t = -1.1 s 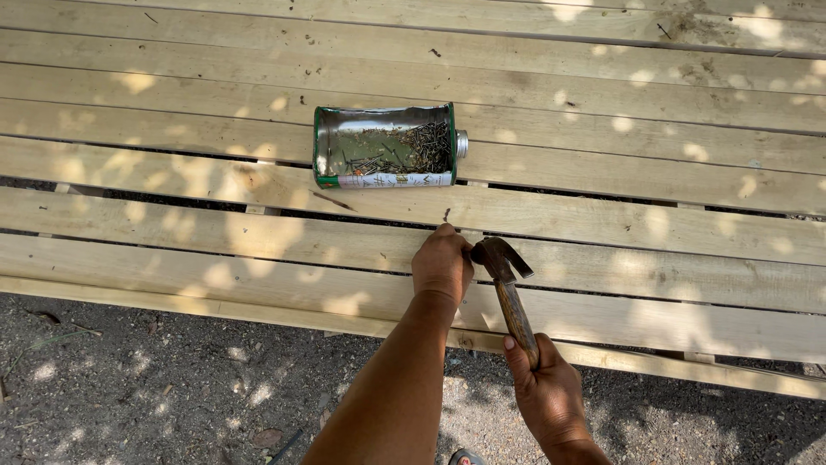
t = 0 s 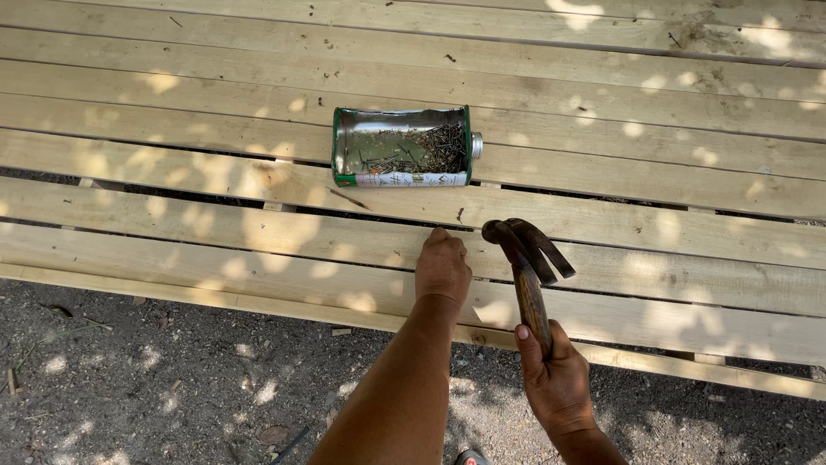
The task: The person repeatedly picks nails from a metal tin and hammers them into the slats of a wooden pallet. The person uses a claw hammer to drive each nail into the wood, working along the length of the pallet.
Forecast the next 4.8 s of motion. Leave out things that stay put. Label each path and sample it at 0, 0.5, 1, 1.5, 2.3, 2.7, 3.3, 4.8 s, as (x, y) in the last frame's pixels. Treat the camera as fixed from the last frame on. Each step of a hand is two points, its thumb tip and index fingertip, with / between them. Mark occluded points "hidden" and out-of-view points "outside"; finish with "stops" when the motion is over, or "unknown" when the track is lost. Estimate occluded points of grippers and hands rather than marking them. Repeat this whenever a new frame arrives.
claw hammer with wooden handle: (528, 280) (516, 285) (527, 286) (525, 286) (521, 274) (523, 274) (521, 279) (514, 263)
left hand: (461, 257)/(463, 259) (458, 265)/(463, 259) (447, 261)/(458, 229) stops
right hand: (518, 328)/(522, 346) (512, 332)/(512, 356) (520, 327)/(523, 355) (522, 329)/(527, 356) (517, 326)/(522, 346) (518, 324)/(523, 345) (524, 324)/(527, 345) (514, 311)/(522, 331)

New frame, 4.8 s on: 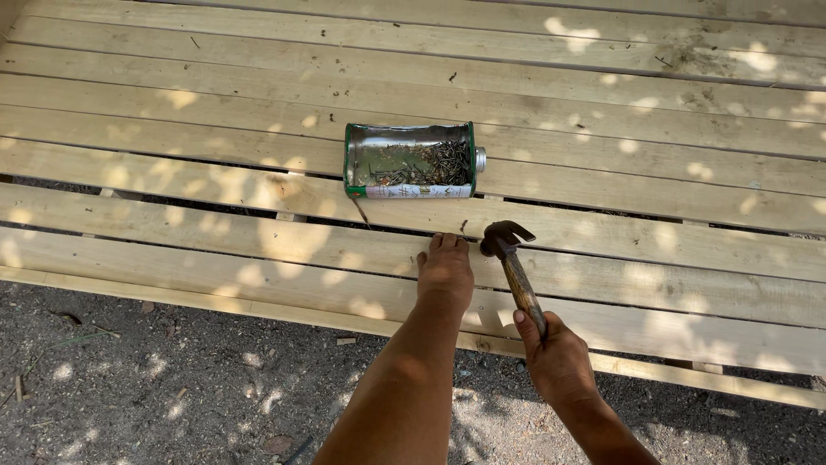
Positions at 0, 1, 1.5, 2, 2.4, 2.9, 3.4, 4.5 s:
claw hammer with wooden handle: (516, 275) (498, 236) (500, 219) (532, 229) (598, 230) (696, 239) (709, 238) (685, 249)
green cut-open metal tin of nails: (412, 160) (412, 160) (412, 168) (458, 174) (528, 186) (638, 197) (644, 194) (644, 194)
left hand: (459, 275)/(458, 244) (433, 201)/(438, 189) (465, 191)/(463, 179) (507, 199)/(502, 195) (552, 209)/(558, 206) (630, 207)/(631, 205) (585, 215)/(592, 208) (575, 203)/(580, 201)
right hand: (516, 321)/(525, 342) (489, 279)/(492, 303) (490, 257)/(489, 285) (517, 265)/(514, 288) (585, 270)/(580, 295) (689, 280)/(678, 307) (704, 280)/(692, 306) (681, 290)/(671, 319)

